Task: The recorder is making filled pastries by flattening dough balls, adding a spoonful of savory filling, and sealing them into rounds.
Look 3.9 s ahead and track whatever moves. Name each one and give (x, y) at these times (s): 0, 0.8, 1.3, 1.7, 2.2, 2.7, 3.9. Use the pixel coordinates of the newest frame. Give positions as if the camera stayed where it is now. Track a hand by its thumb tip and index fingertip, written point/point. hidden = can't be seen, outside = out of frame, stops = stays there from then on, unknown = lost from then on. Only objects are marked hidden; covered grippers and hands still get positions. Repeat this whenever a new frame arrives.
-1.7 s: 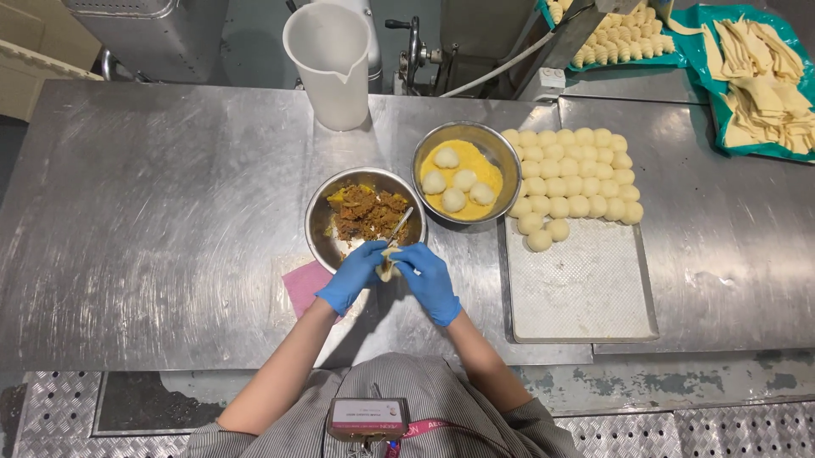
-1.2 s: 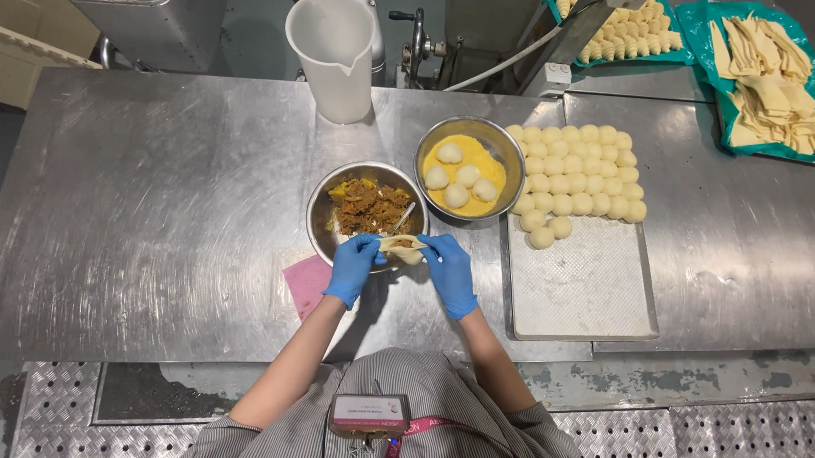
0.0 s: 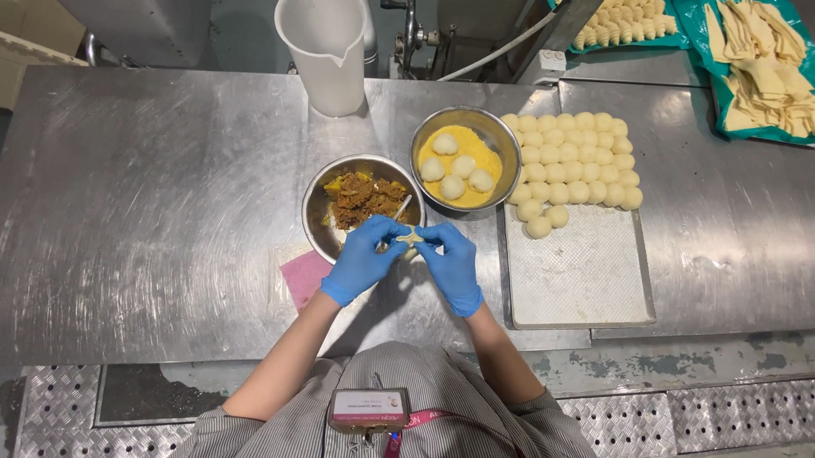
filled dough round: (410, 242) (420, 256) (411, 266) (410, 263) (408, 263) (418, 248) (423, 234)
left hand: (407, 245)/(405, 232) (426, 243)/(436, 223) (417, 231)/(426, 245) (416, 229)/(424, 246) (404, 220)/(415, 242) (402, 212)/(423, 224) (396, 211)/(417, 208)
right hand: (415, 243)/(417, 231) (425, 255)/(427, 238) (428, 262)/(424, 244) (421, 265)/(413, 247) (419, 270)/(411, 245) (425, 257)/(419, 237) (434, 272)/(446, 223)

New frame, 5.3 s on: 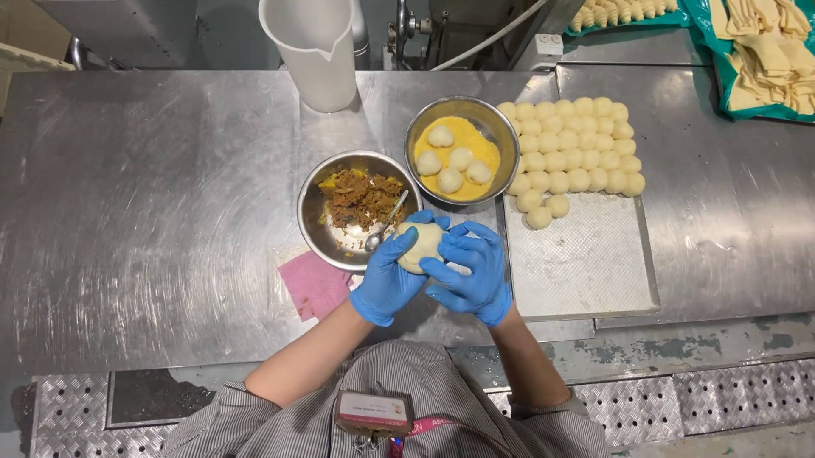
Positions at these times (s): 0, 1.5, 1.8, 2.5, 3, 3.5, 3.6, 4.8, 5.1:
filled dough round: (419, 247) (465, 110) stops
pale dough piece: (556, 205) (556, 205) (562, 191) (533, 218) (469, 261) (432, 279) (432, 280) (431, 242) (430, 255)
dough ball: (539, 218) (539, 218) (539, 218) (529, 211) (482, 247) (487, 227) (487, 225) (546, 207) (546, 207)
dough ball: (528, 201) (528, 201) (528, 201) (545, 203) (496, 229) (502, 221) (501, 220) (558, 189) (558, 189)
left hand: (409, 231)/(429, 215) (448, 242)/(455, 226) (447, 248)/(454, 234) (441, 260)/(446, 252) (461, 278)/(458, 244) (441, 292)/(436, 268) (440, 294)/(434, 271) (428, 270)/(433, 242) (425, 261)/(431, 233)
right hand: (422, 289)/(420, 265) (584, 211)/(600, 204) (551, 191)/(554, 182) (525, 221)/(541, 216) (477, 268)/(482, 260) (476, 233)/(504, 216) (481, 232)/(500, 216) (431, 266)/(435, 243) (436, 266)/(433, 235)

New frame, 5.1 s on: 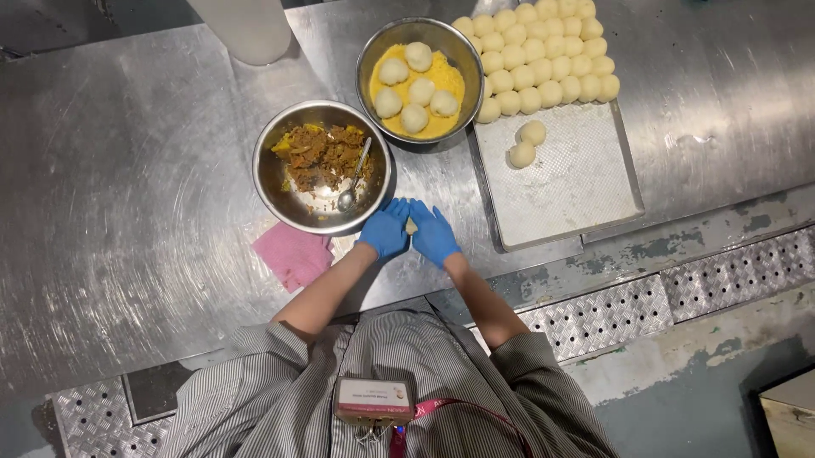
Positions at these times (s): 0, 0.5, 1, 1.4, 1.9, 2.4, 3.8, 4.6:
pale dough piece: (410, 224) (410, 221) (404, 229) (404, 230) (405, 227) (410, 221) (414, 235) (490, 220)
left hand: (404, 233)/(406, 203) (401, 247)/(407, 212) (397, 262)/(399, 230) (401, 261)/(401, 241) (405, 236)/(405, 206) (402, 242)/(405, 211) (406, 228)/(397, 219) (476, 201)/(486, 191)
right hand: (417, 236)/(408, 204) (420, 252)/(412, 216) (414, 265)/(409, 232) (417, 262)/(408, 239) (407, 235)/(408, 209) (409, 243)/(411, 212) (408, 238)/(420, 196) (520, 206)/(508, 192)

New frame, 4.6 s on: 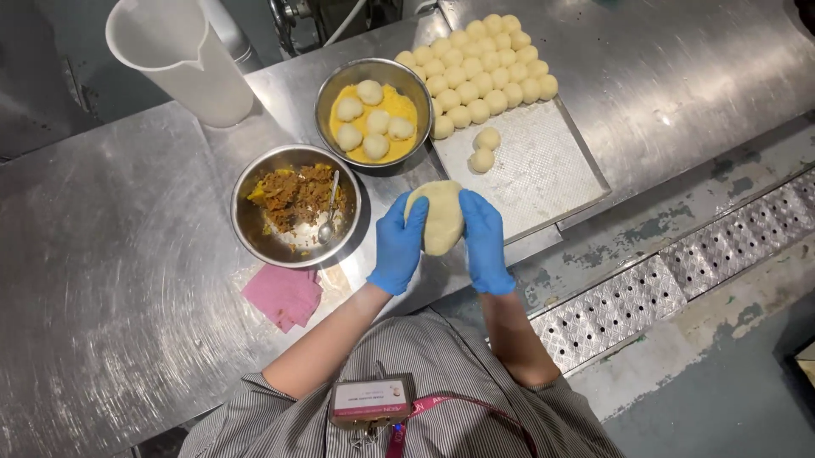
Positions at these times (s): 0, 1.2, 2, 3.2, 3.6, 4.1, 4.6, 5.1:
pale dough piece: (437, 216) (414, 210) (378, 232) (258, 315) (290, 295) (293, 298) (292, 295) (282, 295)
metal spoon: (331, 209) (331, 209) (331, 209) (332, 227) (318, 247) (307, 216) (320, 223) (314, 248)
left hand: (420, 202)/(431, 193) (413, 211)/(413, 188) (369, 243)/(379, 212) (244, 332)/(254, 303) (273, 303)/(283, 282) (277, 305)/(287, 280) (275, 302)/(289, 280) (266, 302)/(276, 279)
right hand: (464, 200)/(452, 190) (437, 207)/(425, 204) (400, 202)/(395, 200) (331, 186)/(330, 186) (325, 244)/(331, 238) (315, 204)/(298, 207) (326, 217)/(317, 215) (322, 249)/(321, 247)

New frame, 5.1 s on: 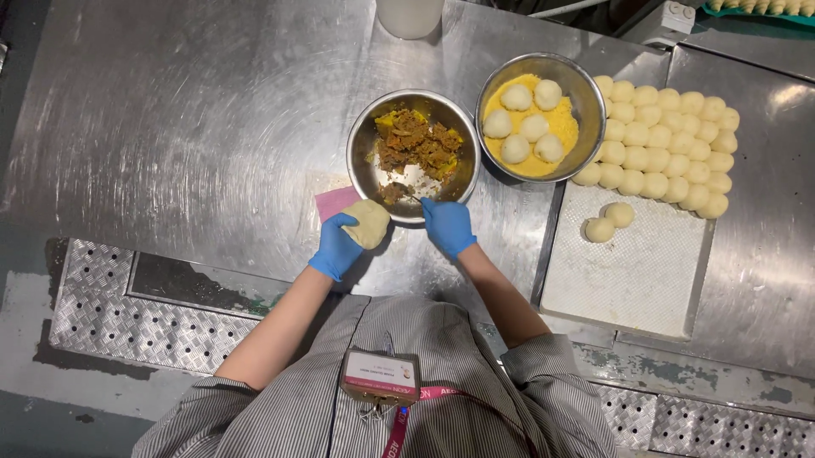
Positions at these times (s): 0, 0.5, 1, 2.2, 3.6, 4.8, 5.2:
pale dough piece: (367, 223) (356, 223) (388, 175) (360, 218) (401, 163) (420, 206) (439, 218)
metal spoon: (410, 196) (411, 196) (404, 174) (428, 185) (411, 170) (468, 195) (468, 195)
left hand: (352, 221)/(369, 205) (338, 210)/(360, 201) (361, 158)/(389, 143) (336, 198)/(362, 194) (366, 143)/(401, 129) (425, 211)/(427, 174) (445, 215)/(445, 178)
right hand: (425, 207)/(424, 203) (428, 208)/(424, 202) (427, 213)/(425, 189) (441, 208)/(435, 191) (432, 212)/(432, 189) (458, 224)/(459, 213) (466, 220)/(463, 202)

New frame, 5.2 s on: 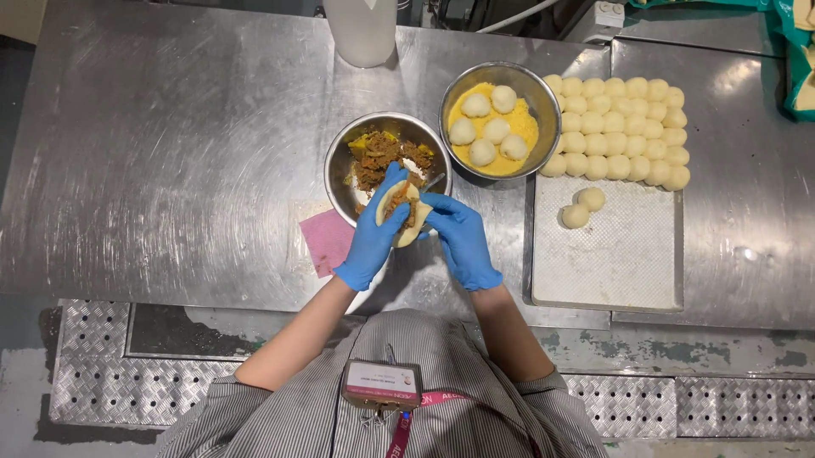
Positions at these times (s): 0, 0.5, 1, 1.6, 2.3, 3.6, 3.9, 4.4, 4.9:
pale dough piece: (402, 212) (423, 224) (417, 242) (437, 229) (453, 216) (472, 227) (475, 218) (477, 245) (481, 243)
left hand: (406, 207)/(402, 173) (428, 218)/(433, 175) (423, 223)/(436, 194) (434, 227)/(444, 205) (444, 213)/(448, 205) (468, 227)/(473, 213) (467, 225)/(480, 199) (483, 212)/(499, 210) (493, 205)/(506, 229)
right hand: (428, 210)/(425, 194) (444, 226)/(440, 201) (437, 239)/(430, 223) (457, 232)/(460, 209) (472, 227)/(471, 206) (477, 230)/(489, 210) (476, 232)/(483, 221) (482, 245)/(488, 226) (494, 244)/(493, 220)

